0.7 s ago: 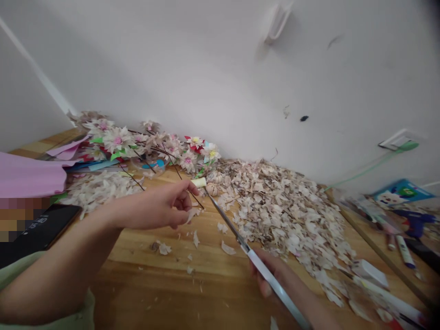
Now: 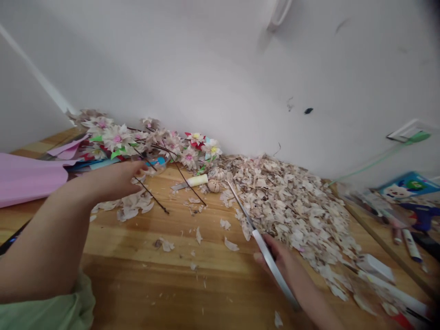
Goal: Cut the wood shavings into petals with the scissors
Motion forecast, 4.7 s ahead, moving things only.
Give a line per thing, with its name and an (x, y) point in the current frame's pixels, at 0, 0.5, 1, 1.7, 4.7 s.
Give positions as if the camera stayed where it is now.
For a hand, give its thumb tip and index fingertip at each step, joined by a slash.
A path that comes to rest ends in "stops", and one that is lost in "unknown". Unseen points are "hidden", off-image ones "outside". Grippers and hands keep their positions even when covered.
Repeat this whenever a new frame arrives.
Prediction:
silver scissors: (252, 227) (255, 222) (274, 223) (288, 229) (244, 248)
pale wood shaving: (231, 245) (231, 245) (242, 247) (246, 245) (229, 190)
left hand: (139, 188)/(149, 172) (223, 241)/(244, 237) (234, 245)/(234, 221) (238, 233)/(236, 224) (230, 186)/(217, 172)
right hand: (253, 254)/(252, 248) (249, 242)/(251, 244) (252, 241)/(259, 239) (252, 248)/(262, 238) (233, 270)/(229, 265)

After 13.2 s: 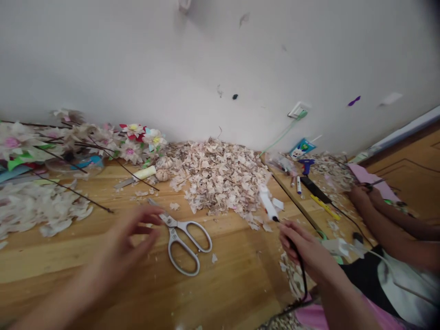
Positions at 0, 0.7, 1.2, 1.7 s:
white glue gun with black cord: (267, 201) (236, 149) (219, 146) hidden
left hand: (165, 232)/(163, 217) (240, 172)/(241, 194) unknown
right hand: (279, 224)/(283, 232) (231, 266)/(224, 266) unknown

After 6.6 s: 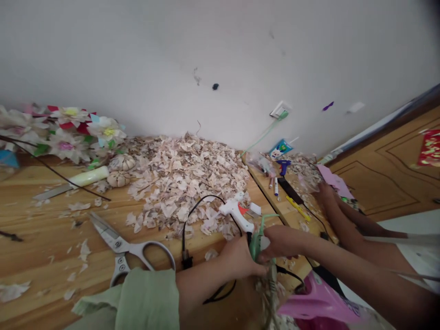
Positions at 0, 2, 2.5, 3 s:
white glue gun with black cord: (235, 209) (150, 193) (81, 208) hidden
green power strip: (257, 245) (261, 267) stops
left hand: (271, 276)/(264, 244) (217, 215)/(223, 194) (176, 232)/(208, 220) unknown

